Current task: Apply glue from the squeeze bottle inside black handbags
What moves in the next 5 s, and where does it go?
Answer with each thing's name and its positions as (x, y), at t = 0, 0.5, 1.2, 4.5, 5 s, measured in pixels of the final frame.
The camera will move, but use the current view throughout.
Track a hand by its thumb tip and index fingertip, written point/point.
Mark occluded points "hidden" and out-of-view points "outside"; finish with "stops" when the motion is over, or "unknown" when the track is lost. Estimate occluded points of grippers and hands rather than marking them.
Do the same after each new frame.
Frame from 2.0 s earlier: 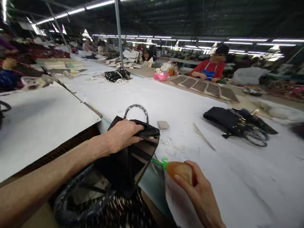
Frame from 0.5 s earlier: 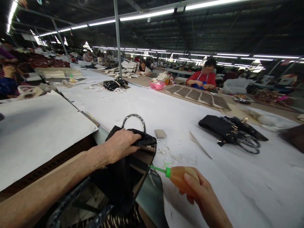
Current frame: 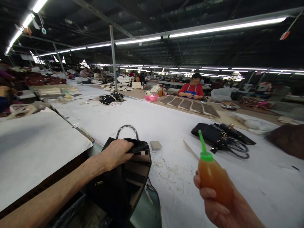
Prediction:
black handbag with plastic-wrapped handles: (119, 179) (118, 170) (120, 168) (180, 172) (176, 161)
glue squeeze bottle with green nozzle: (214, 179) (198, 182) (178, 164) (217, 131) (207, 133)
left hand: (130, 154)/(131, 154) (131, 144)/(131, 148) (133, 144)/(132, 147) unknown
right hand: (218, 170)/(201, 170) (203, 177)/(195, 169) (178, 169)/(181, 155) (221, 128)/(211, 127) (214, 128)/(202, 130)

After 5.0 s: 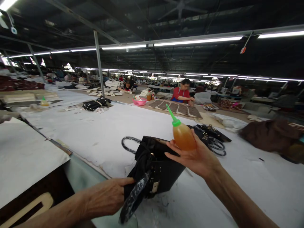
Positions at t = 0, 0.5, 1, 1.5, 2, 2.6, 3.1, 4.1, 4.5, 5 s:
black handbag with plastic-wrapped handles: (157, 168) (148, 172) (147, 173) (145, 174) (146, 177) (144, 180) (146, 175) (147, 176) (147, 176) (147, 173)
glue squeeze bottle with green nozzle: (183, 136) (177, 136) (176, 137) (177, 137) (177, 139) (179, 141) (179, 140) (178, 141) stops
left hand: (121, 201)/(127, 207) (104, 219)/outside (134, 166)/(133, 173) (113, 179)/(109, 195) (149, 154)/(158, 157) (165, 173)/(145, 171) (137, 152)/(139, 154) (125, 176)/(139, 167) (122, 172)/(126, 175) (138, 155)/(128, 164)
right hand: (189, 131)/(179, 134) (181, 130)/(171, 133) (181, 131)/(171, 133) (181, 131)/(171, 133) (182, 132)/(172, 135) stops

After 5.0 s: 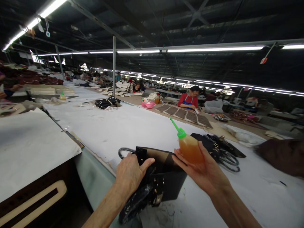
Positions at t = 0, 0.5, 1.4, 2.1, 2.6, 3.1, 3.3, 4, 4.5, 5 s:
black handbag with plastic-wrapped handles: (158, 177) (159, 172) (164, 187) (161, 183) (170, 180) (141, 176) (118, 184) (80, 213) (75, 219) (77, 218)
glue squeeze bottle with green nozzle: (190, 149) (197, 149) (192, 159) (194, 160) (226, 179) (216, 184) (202, 180) (173, 173) (167, 174) (167, 176)
left hand: (150, 158)/(139, 165) (147, 154)/(146, 152) unknown
right hand: (197, 142)/(185, 141) (206, 141)/(190, 141) (204, 149)/(184, 148) (204, 151)/(185, 149) (237, 165)/(211, 164) (227, 169)/(204, 172) (204, 169)/(190, 167) (171, 178)/(175, 160) (166, 180)/(169, 161) (166, 182)/(170, 164)

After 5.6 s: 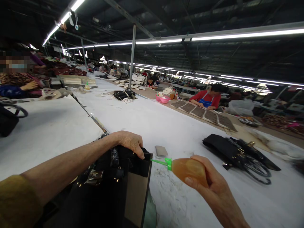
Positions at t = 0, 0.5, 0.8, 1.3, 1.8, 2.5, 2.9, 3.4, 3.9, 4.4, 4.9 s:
black handbag with plastic-wrapped handles: (108, 189) (108, 189) (109, 189) (109, 189) (109, 189) (112, 188) (114, 188) (115, 187) (117, 184) (139, 148) (140, 147)
glue squeeze bottle with green nozzle: (188, 171) (187, 172) (188, 171) (186, 172) (187, 170) (186, 181) (185, 188) (183, 197) (182, 205) (193, 182) (190, 174)
left hand: (143, 159)/(137, 159) (143, 159)/(136, 158) (143, 158)/(136, 157) (142, 158)/(136, 157) (142, 157)/(136, 155) (142, 155)/(137, 155) (143, 155)/(137, 154) (143, 154)/(138, 154) (143, 153)/(138, 153) (156, 132)/(151, 131) (159, 145)/(157, 143)
right hand: (187, 174)/(191, 160) (186, 174)/(190, 161) (186, 172)/(190, 160) (185, 173)/(187, 162) (186, 171)/(189, 161) (183, 181)/(186, 169) (183, 190)/(185, 176) (181, 200)/(184, 185) (180, 206)/(181, 193) (195, 177)/(189, 175) (191, 169)/(188, 169)

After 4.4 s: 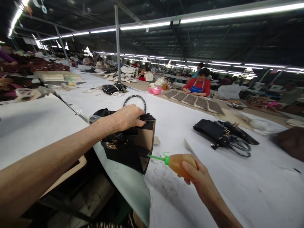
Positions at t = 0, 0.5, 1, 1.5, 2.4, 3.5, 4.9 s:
black handbag with plastic-wrapped handles: (127, 141) (129, 139) (124, 142) (121, 145) (117, 159) (120, 166) (121, 166)
glue squeeze bottle with green nozzle: (181, 165) (180, 158) (175, 158) (170, 158) (170, 155) (167, 165) (168, 168)
left hand: (144, 123)/(139, 122) (148, 136)/(146, 133) (144, 141)/(142, 139) (142, 145)/(140, 143) (134, 153)/(134, 151) (124, 183)/(125, 167) (127, 174)/(130, 164)
right hand: (182, 161)/(178, 159) (180, 154)/(178, 154) unknown

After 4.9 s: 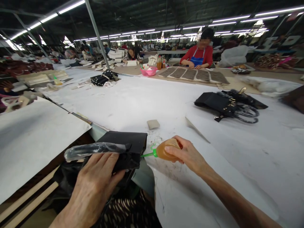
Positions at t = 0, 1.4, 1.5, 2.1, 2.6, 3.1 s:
glue squeeze bottle with green nozzle: (167, 150) (164, 172) (165, 172) (167, 171) (165, 171) (165, 181)
right hand: (167, 148)/(170, 150) (163, 168)/(166, 169) (164, 167)/(167, 169) (165, 164)/(165, 169) (163, 167)/(166, 168) (162, 176)/(165, 176)

